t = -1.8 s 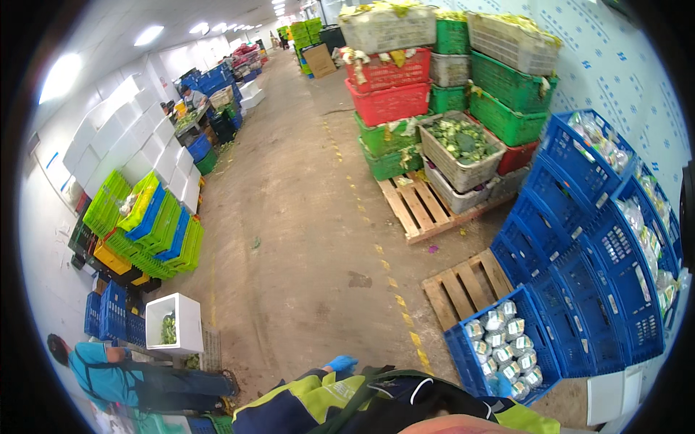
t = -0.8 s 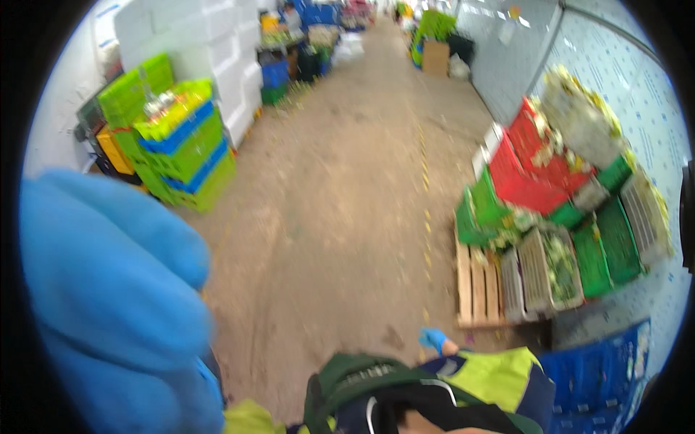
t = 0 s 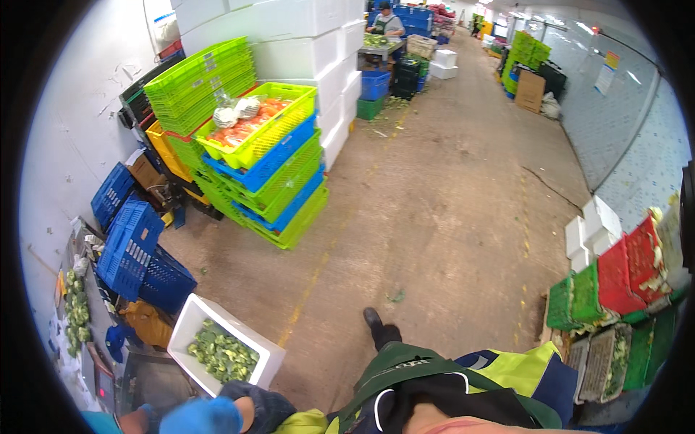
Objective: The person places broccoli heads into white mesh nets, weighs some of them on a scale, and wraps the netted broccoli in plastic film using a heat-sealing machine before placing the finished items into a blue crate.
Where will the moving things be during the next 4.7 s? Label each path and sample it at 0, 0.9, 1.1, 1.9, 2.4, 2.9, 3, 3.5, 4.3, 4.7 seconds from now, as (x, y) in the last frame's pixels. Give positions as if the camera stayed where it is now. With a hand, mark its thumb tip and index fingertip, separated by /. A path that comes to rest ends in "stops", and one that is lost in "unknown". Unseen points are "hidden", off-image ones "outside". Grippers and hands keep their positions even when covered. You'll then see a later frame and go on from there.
blue folding crate: (128, 247) (128, 247) (128, 247) (128, 247) (126, 248) (118, 241) (118, 238) (114, 236) (121, 239) (112, 225)
left hand: (214, 368)/(204, 329) (232, 285)/(238, 283) (190, 258)/(193, 257) (144, 244)/(146, 244) (127, 242)/(125, 247) (123, 242)/(126, 251) (121, 241)/(121, 249) (119, 233)/(119, 235) (116, 229)/(117, 231) (116, 198)/(119, 196)
right hand: (450, 350)/(448, 354) (235, 244)/(236, 249) (220, 230)/(222, 235) (177, 209)/(180, 212) (135, 199)/(137, 203) (116, 223)/(118, 226) (118, 225)/(119, 232) (119, 226)/(117, 234) (114, 251)/(119, 251) (107, 243)/(107, 249)

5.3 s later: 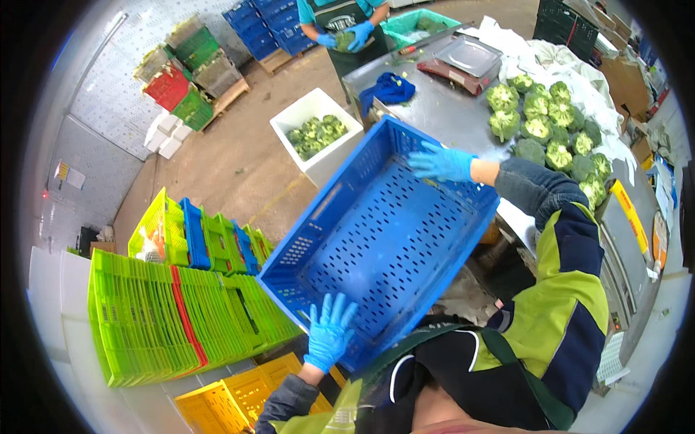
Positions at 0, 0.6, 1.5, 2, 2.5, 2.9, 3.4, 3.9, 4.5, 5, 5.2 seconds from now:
blue folding crate: (378, 241) (394, 238) (528, 301) stops
left hand: (354, 330)/(350, 301) (296, 305)/(285, 283) (512, 346)/(523, 340) outside outside (520, 431)/outside outside (507, 423)/(505, 429) (574, 433)/(577, 425) (569, 312)/(562, 311) (552, 316)/(544, 313)
right hand: (439, 179)/(411, 175) (475, 175)/(483, 171) (540, 423)/(547, 428) outside outside outside outside outside outside (636, 306)/(638, 301) (635, 290)/(637, 282)

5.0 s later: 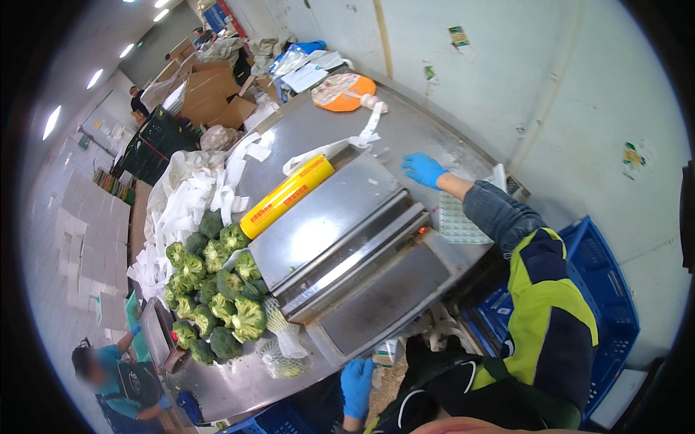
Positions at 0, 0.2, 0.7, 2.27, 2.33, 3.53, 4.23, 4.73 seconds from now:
white strip of labels: (353, 139) (350, 144) (405, 143) (479, 235) (480, 236) (459, 224) (465, 254) (465, 252)
small white sticker: hidden hidden hidden hidden hidden (548, 289) (546, 270) hidden
left hand: (372, 363)/(370, 369) (377, 374)/(373, 378) (433, 337)/(428, 330) (500, 235)/(498, 235) (505, 237)/(503, 236) (557, 281)/(557, 277) (486, 245)/(483, 238) (472, 280)/(473, 271)
right hand: (408, 172)/(403, 165) (389, 168)/(380, 163) (444, 138)/(436, 129) (506, 267)/(505, 254) (507, 266)/(503, 256) (472, 273)/(463, 273) (481, 270)/(475, 266) (487, 257)/(481, 261)

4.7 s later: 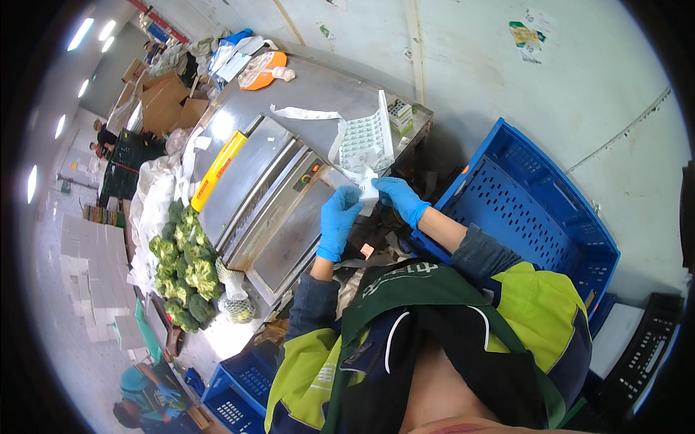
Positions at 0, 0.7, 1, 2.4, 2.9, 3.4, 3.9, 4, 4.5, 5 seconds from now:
white strip of labels: (356, 179) (239, 64) (288, 115) (296, 112) stops
small white sticker: hidden (283, 307) (275, 418) hidden hidden hidden hidden hidden hidden hidden
film-wrapped netted broccoli: (237, 308) (237, 308) (237, 308) (244, 303) (230, 307) (486, 202) (447, 228) (440, 233) (440, 233) hidden
bare broccoli head: (203, 278) (203, 278) (203, 278) (203, 278) (203, 278) (203, 278) (210, 281) (213, 300) stops
left hand: (360, 204)/(359, 195) (278, 309)/(274, 307) (274, 421)/(271, 422) (246, 306)/(224, 299) (225, 318)/(214, 302) (230, 263)/(220, 256) (217, 285)/(203, 285) (220, 298)/(207, 299) (247, 274)/(219, 261) (252, 280)/(225, 266)
right hand: (374, 180)/(371, 185) (256, 38)/(253, 44) (291, 100)/(292, 104) (273, 319)/(269, 317) (278, 286)/(274, 257) (518, 193)/(499, 182) (505, 221)/(508, 216) (508, 230)/(510, 219) (292, 232)/(288, 225) (254, 221)/(249, 220)

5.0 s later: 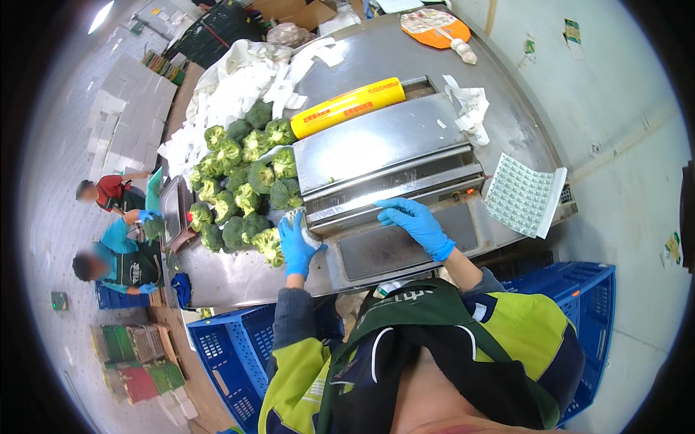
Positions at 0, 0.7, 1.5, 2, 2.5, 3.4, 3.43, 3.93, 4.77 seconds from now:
broccoli in white mesh net: (303, 228) (268, 231) (354, 159) (340, 155) (340, 155) (366, 184) (366, 194) (407, 242) (412, 235)
sheet of clear plastic film: hidden hidden hidden (374, 198) (366, 208) (372, 186) (373, 195) (395, 227) (416, 229)
left hand: (321, 242)/(300, 213) (300, 232)/(276, 220) (335, 136)/(331, 137) (317, 210)/(319, 204) (313, 227)/(319, 230) (362, 205)/(359, 183) (361, 214)/(364, 194) (371, 251)/(385, 254) (399, 249)/(403, 243)
right hand: (392, 213)/(381, 203) (358, 214)/(352, 193) (368, 130)/(354, 138) (430, 171)/(424, 171) (437, 180)/(431, 192) (398, 165)/(392, 169) (400, 184)/(396, 184) (445, 218)/(450, 228) (433, 233)/(433, 223)

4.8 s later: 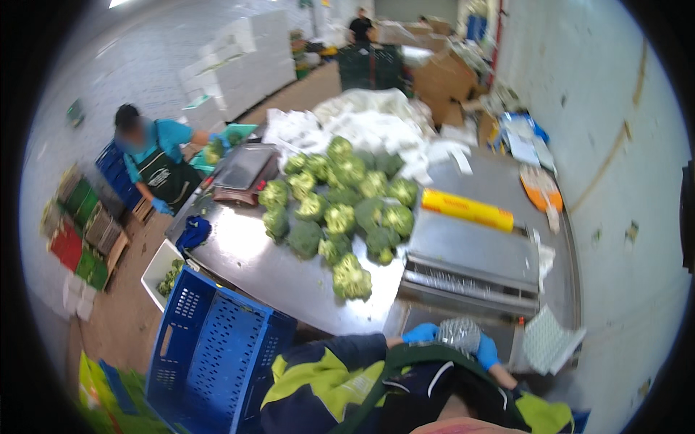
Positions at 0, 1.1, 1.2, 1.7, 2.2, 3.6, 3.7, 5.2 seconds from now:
broccoli in white mesh net: (459, 335) (454, 349) (456, 352) (440, 336) (438, 335) outside outside outside
sheet of clear plastic film: (459, 333) (450, 346) (455, 349) (438, 337) (435, 335) outside outside outside
left hand: (439, 342)/(443, 339) (426, 333)/(427, 334) (437, 318)/(444, 313) (434, 316)/(438, 310) (428, 297)/(437, 301) outside/(514, 432) outside/(514, 431) outside
right hand: (470, 343)/(472, 336) (418, 335)/(402, 329) (422, 342)/(402, 337) (447, 340)/(449, 322) (462, 335)/(451, 328) outside outside outside

